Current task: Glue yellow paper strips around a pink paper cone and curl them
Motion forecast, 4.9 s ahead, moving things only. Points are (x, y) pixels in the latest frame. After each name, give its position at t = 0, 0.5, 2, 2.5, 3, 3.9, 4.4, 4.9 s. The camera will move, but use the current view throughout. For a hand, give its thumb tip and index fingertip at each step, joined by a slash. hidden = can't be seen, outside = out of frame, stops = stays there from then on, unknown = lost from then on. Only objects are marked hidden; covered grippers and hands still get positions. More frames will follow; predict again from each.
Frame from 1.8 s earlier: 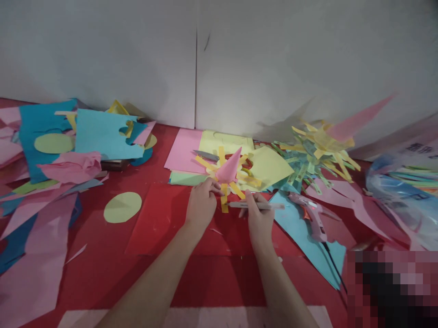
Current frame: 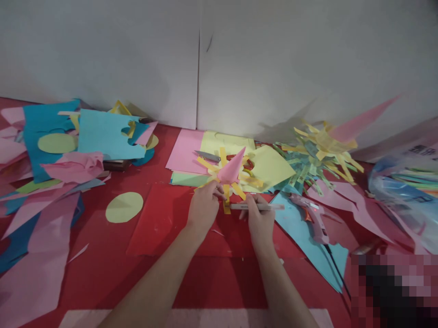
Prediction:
light pink pen: (257, 207) (260, 209) (257, 208) (264, 210) (265, 203) (257, 208) (254, 210) (263, 207)
left hand: (211, 201)/(223, 195) (209, 197)/(219, 191) (211, 200)/(223, 195) (211, 201)/(223, 195) (201, 186)/(207, 171) (207, 190)/(216, 179) (206, 187)/(211, 172) (210, 191)/(217, 186)
right hand: (248, 194)/(245, 208) (254, 195)/(253, 210) (248, 196)/(249, 211) (257, 195)/(253, 209) (260, 194)/(257, 189) (248, 197)/(248, 190) (243, 196)/(241, 190) (255, 197)/(254, 190)

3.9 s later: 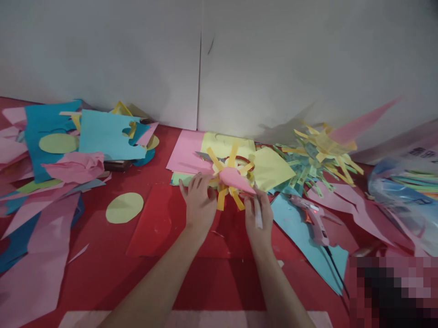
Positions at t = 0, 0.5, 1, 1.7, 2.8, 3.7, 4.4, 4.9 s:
light pink pen: (257, 210) (254, 211) (264, 208) (260, 207) (258, 204) (251, 208) (265, 216) (252, 207)
left hand: (208, 191)/(216, 180) (206, 188)/(211, 173) (210, 191)/(218, 187) (215, 191)/(223, 187) (209, 191)/(216, 187) (210, 190)/(218, 185) (213, 192)/(223, 193) (215, 196)/(224, 202)
right hand: (248, 198)/(248, 191) (244, 197)/(242, 191) (255, 198)/(255, 191) (254, 200)/(254, 191) (248, 207)/(250, 189) (245, 208)/(243, 189) (261, 197)/(248, 192) (244, 196)/(246, 202)

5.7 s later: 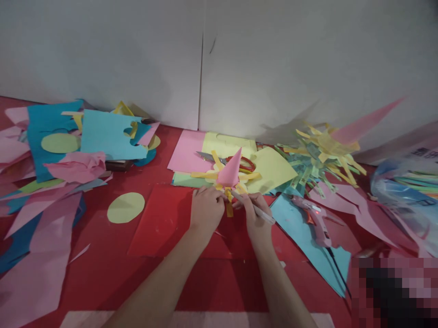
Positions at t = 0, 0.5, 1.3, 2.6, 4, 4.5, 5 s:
light pink pen: (253, 207) (249, 208) (261, 211) (267, 210) (253, 209) (254, 207) (256, 206)
left hand: (218, 198)/(228, 202) (217, 197)/(226, 201) (211, 193)/(223, 196) (224, 196)/(217, 177) stops
right hand: (245, 195)/(243, 202) (238, 197)/(240, 204) (250, 197)/(245, 195) (258, 194)/(250, 197) (244, 197)/(247, 208) (246, 196)/(247, 206) (250, 194)/(248, 206)

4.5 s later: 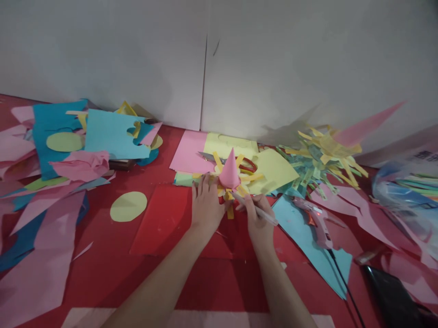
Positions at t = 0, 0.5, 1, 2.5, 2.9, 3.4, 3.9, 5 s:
light pink pen: (255, 208) (257, 207) (255, 207) (256, 207) (257, 208) (259, 209) (257, 209) (266, 208)
left hand: (225, 197)/(218, 180) (225, 196)/(217, 179) (225, 196)/(218, 179) (229, 198)/(218, 179) (229, 198)/(218, 179) (230, 197)/(218, 179) (229, 198)/(218, 179) (214, 184)/(221, 187)
right hand: (247, 196)/(248, 206) (251, 195)/(249, 206) (248, 195)/(248, 207) (249, 196)/(248, 208) (250, 198)/(250, 208) (253, 197)/(251, 207) (251, 197)/(250, 209) (266, 194)/(257, 201)

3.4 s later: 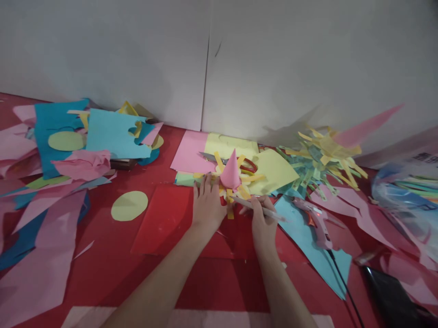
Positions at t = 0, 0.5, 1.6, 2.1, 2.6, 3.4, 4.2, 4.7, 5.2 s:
left hand: (230, 198)/(218, 179) (229, 198)/(219, 179) (215, 184)/(222, 188) (218, 187)/(223, 191) stops
right hand: (253, 197)/(252, 207) (252, 197)/(251, 209) (266, 194)/(257, 201) (254, 195)/(253, 211) (254, 196)/(253, 210) (253, 198)/(254, 213) (264, 195)/(258, 205) (257, 193)/(254, 210) (254, 194)/(253, 210)

